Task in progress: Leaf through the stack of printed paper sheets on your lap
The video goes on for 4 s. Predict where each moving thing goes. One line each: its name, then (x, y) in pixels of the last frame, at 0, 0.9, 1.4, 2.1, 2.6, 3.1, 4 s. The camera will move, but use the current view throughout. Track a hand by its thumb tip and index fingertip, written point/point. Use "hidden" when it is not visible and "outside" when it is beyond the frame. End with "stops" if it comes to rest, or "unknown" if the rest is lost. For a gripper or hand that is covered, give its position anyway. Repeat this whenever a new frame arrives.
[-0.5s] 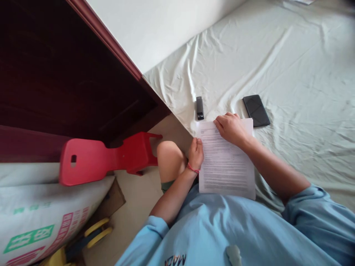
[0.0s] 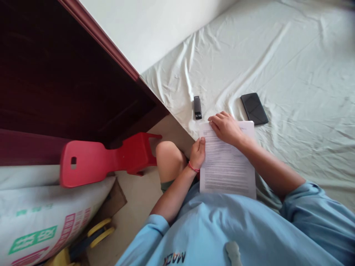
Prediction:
stack of printed paper sheets: (227, 159) (224, 158) (225, 158) (223, 145) (222, 144) (223, 144) (221, 154)
left hand: (204, 137)/(209, 142) (201, 134)/(209, 141) (204, 135)/(208, 140) (200, 134)/(201, 139) (199, 133)/(200, 138) (199, 133)/(202, 137) (203, 149)/(208, 149)
right hand: (209, 123)/(208, 126) (206, 121)/(208, 128) (206, 121)/(206, 126) (203, 112)/(204, 117) (207, 114)/(195, 112) (205, 117)/(195, 117) (211, 117)/(213, 124)

